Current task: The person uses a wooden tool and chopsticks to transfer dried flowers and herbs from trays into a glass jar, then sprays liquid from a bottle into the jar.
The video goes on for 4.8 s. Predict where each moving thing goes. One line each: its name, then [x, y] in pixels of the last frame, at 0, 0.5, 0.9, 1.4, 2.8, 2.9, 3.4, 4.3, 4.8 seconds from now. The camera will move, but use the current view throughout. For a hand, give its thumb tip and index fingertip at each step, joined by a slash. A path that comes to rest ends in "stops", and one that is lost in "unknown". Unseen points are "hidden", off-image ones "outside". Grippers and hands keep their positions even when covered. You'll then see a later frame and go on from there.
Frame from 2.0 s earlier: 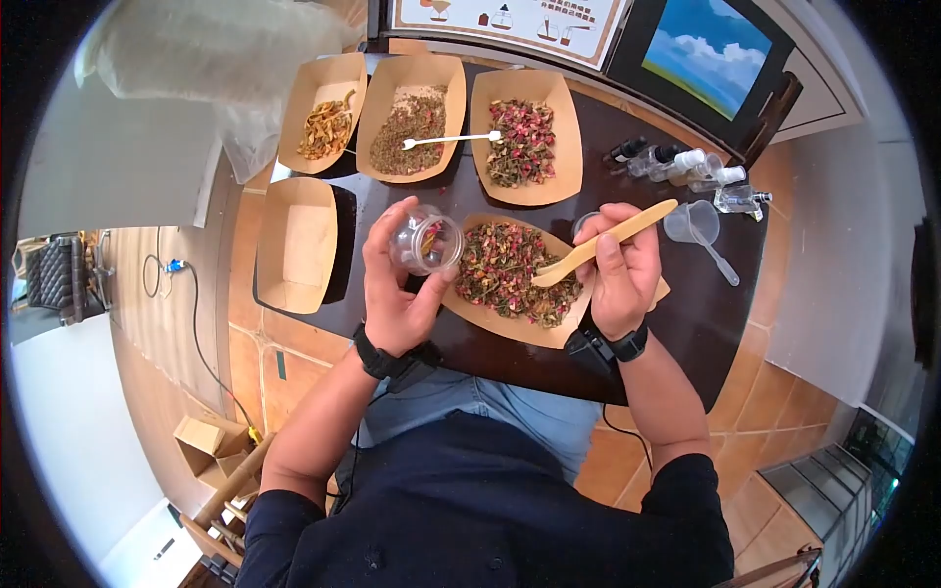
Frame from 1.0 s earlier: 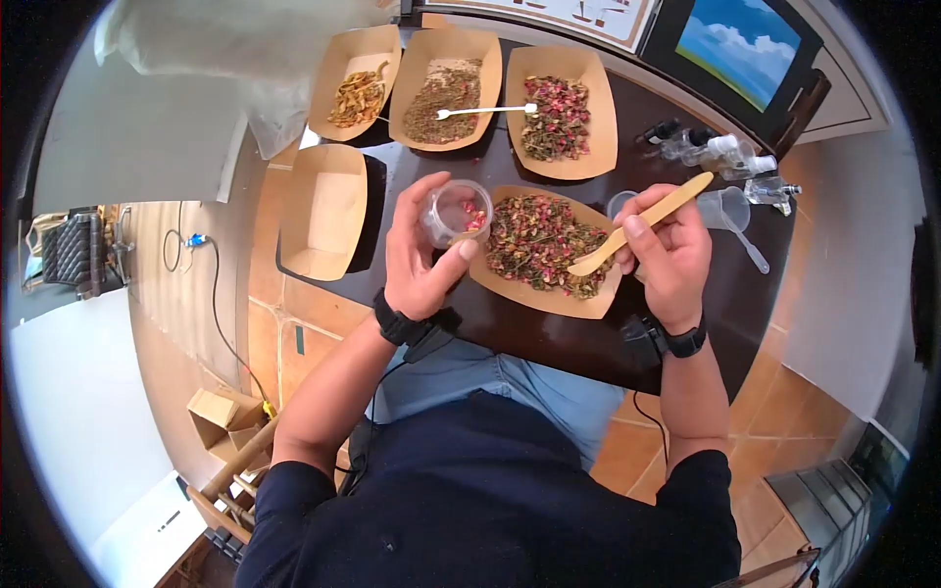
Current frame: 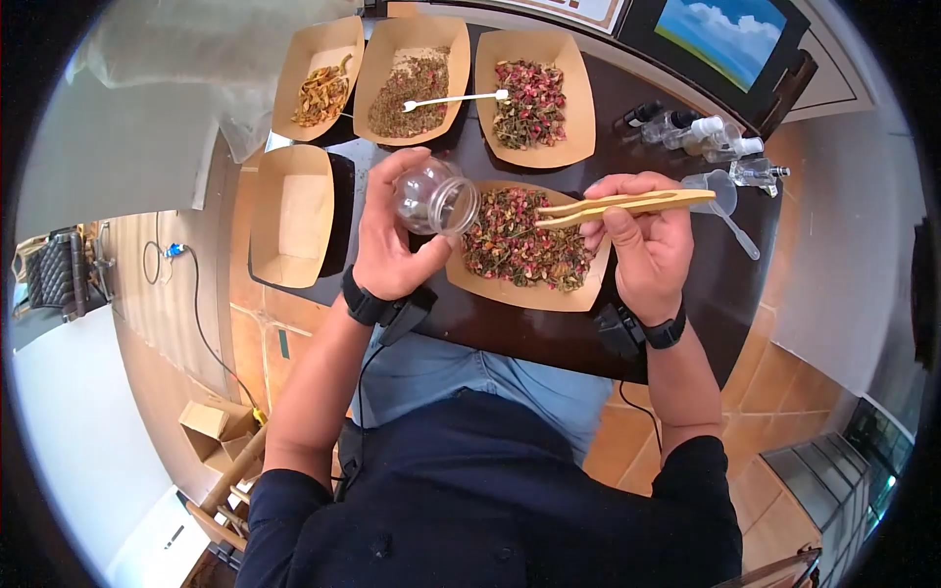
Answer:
small clear round jar: [437, 198] [441, 194] [442, 193] [445, 194] [469, 216] [468, 214] [465, 210] [457, 217] [457, 217]
bamboo tongs: [625, 204] [601, 242] [598, 248] [601, 241] [627, 221] [637, 219] [641, 217] stops
left hand: [446, 237]/[421, 153] [459, 233]/[422, 144] [462, 233]/[425, 144] [465, 239]/[430, 146] [480, 259]/[459, 165] [477, 256]/[457, 165] [480, 254]/[451, 158] [475, 253]/[444, 171] [474, 253]/[441, 171]
right hand: [613, 212]/[624, 180] [578, 254]/[582, 232] [571, 260]/[578, 237] [576, 252]/[581, 236] [631, 221]/[643, 193] [642, 214]/[651, 186] [636, 211]/[642, 191] [623, 213]/[634, 192] [624, 214]/[633, 193]

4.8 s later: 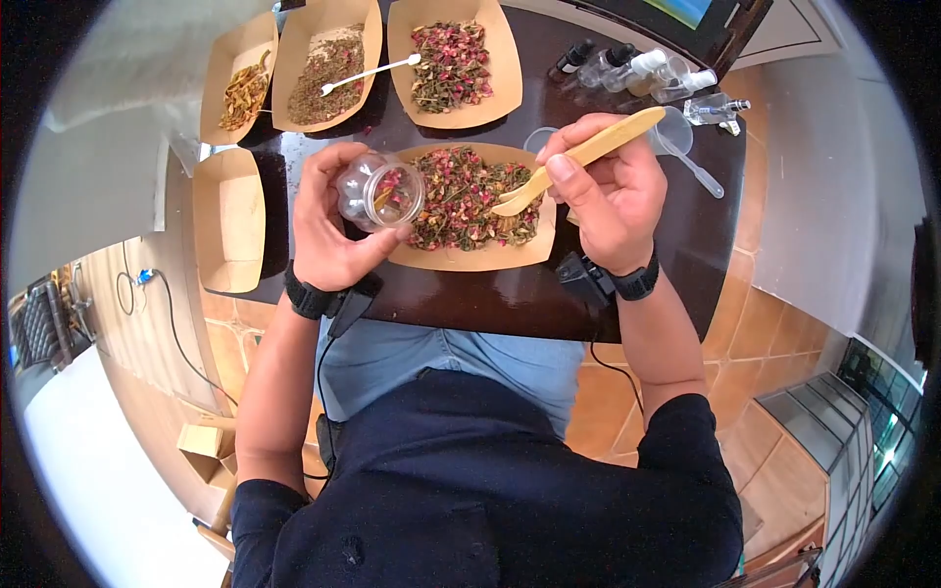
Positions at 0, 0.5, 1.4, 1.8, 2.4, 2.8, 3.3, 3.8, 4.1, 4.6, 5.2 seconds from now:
bamboo tongs: [579, 157] [578, 156] [588, 150] [599, 149] [558, 171] [557, 152] [539, 160] [523, 159] [521, 167] [529, 170] [565, 154]
right hand: [554, 161]/[562, 136] [553, 158]/[564, 135] [569, 150]/[571, 124] [574, 144]/[576, 135] [546, 171]/[539, 154] [541, 153]/[545, 132] [528, 171]/[531, 142] [514, 173]/[512, 144] [510, 177]/[503, 153] [521, 179]/[516, 155] [552, 162]/[549, 141]

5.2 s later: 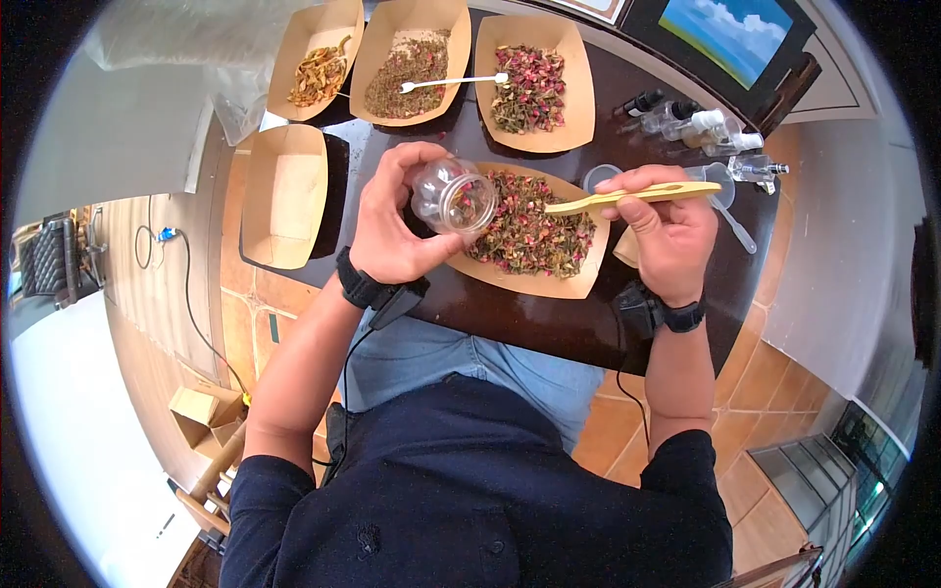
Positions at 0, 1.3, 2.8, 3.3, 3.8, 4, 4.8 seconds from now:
bamboo tongs: [632, 196] [596, 212] [619, 201] [628, 197] [627, 195] [621, 196] [630, 193]
right hand: [620, 201]/[619, 181] [602, 227]/[605, 194] [612, 204]/[609, 185] [619, 201]/[618, 181] [619, 195]/[616, 182] [612, 200]/[610, 182] [623, 193]/[620, 178]

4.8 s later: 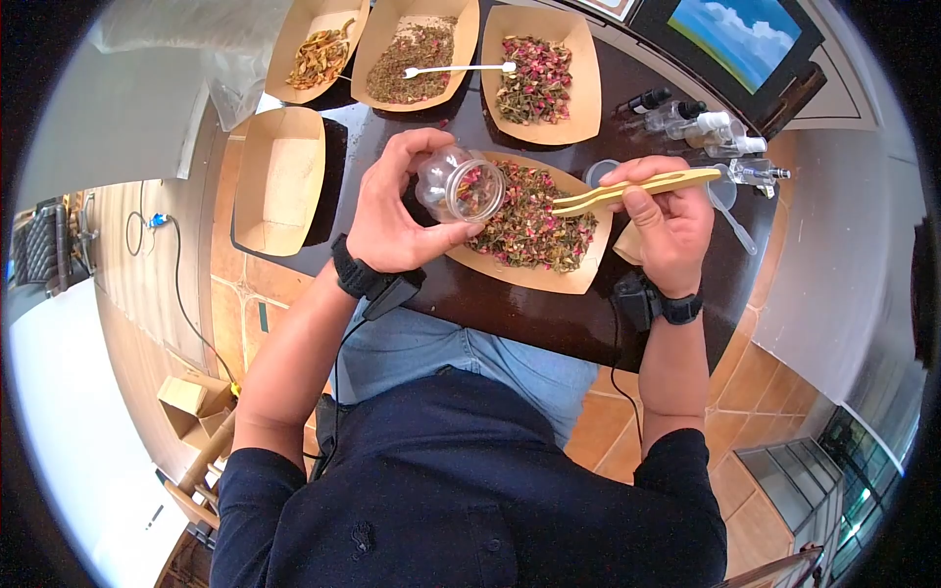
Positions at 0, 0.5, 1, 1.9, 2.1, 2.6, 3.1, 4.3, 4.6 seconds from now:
bamboo tongs: [637, 190] [632, 190] [631, 204] [633, 203] [614, 208] [635, 189] [650, 201] [622, 198] [610, 217]
right hand: [630, 189]/[627, 174] [622, 190]/[621, 176] [641, 210]/[646, 183] [621, 203]/[618, 192] [597, 209]/[595, 200] [624, 191]/[622, 172] [643, 198]/[639, 184] [611, 204]/[608, 184] [594, 221]/[590, 208]

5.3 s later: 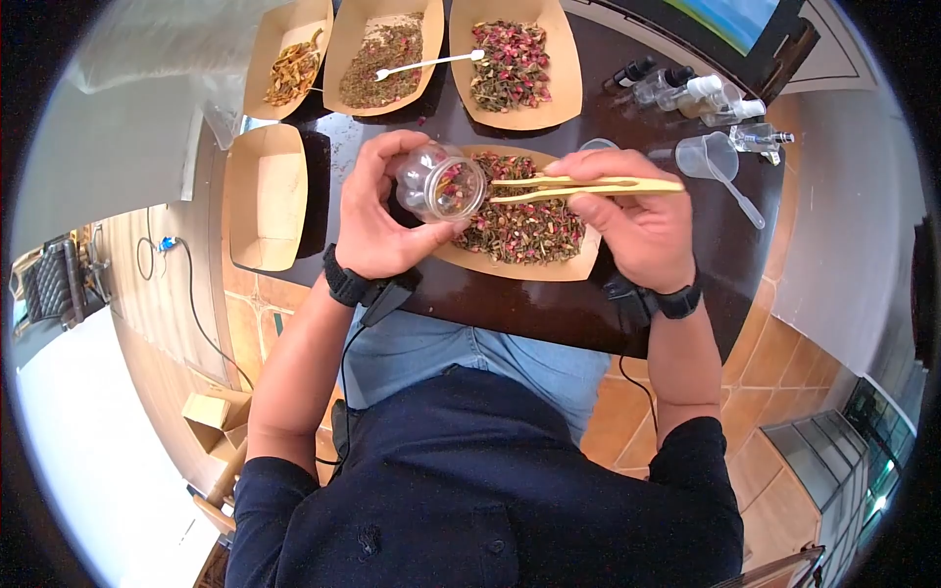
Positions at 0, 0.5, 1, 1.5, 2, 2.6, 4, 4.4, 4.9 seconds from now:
bamboo tongs: [587, 187] [571, 199] [557, 221] [597, 208] [638, 188] [627, 193] [614, 175] [595, 204] [588, 197]
right hand: [571, 196]/[565, 180] [559, 211]/[552, 187] [548, 230]/[539, 207] [581, 216]/[575, 201] [624, 188]/[619, 179] [619, 193]/[613, 186] [606, 176]/[597, 165] [584, 208]/[577, 192] [570, 206]/[566, 190]

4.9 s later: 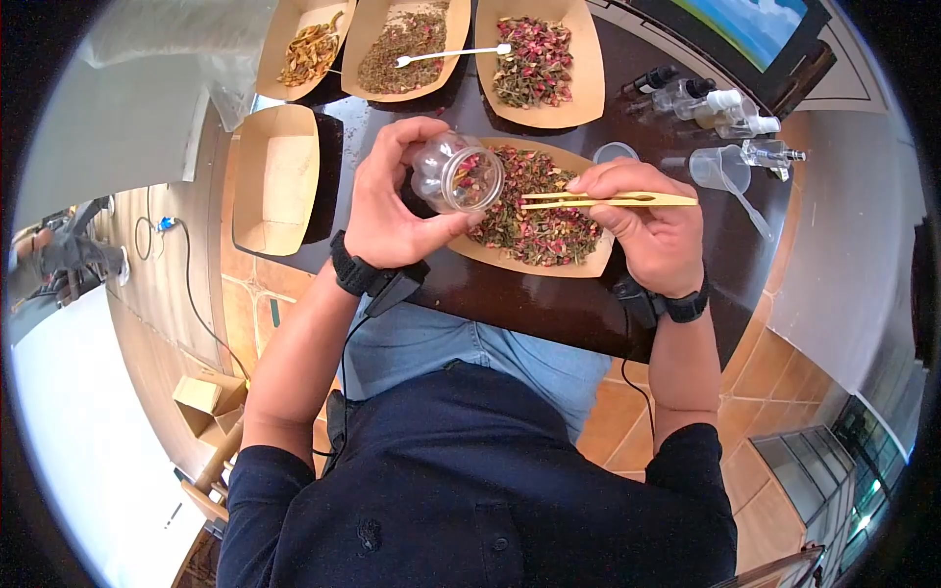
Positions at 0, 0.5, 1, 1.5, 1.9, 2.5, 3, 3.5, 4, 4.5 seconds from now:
bamboo tongs: [609, 200] [622, 188] [619, 188] [623, 186] [676, 181] [659, 199] [675, 190] [634, 177] [647, 165] [593, 194]
right hand: [590, 208]/[587, 192] [610, 194]/[606, 176] [637, 202]/[633, 171] [637, 198]/[630, 167] [661, 184]/[678, 147] [621, 207]/[632, 187] [641, 194]/[654, 174] [603, 189]/[630, 154] [609, 180]/[624, 148] [562, 211]/[563, 191]

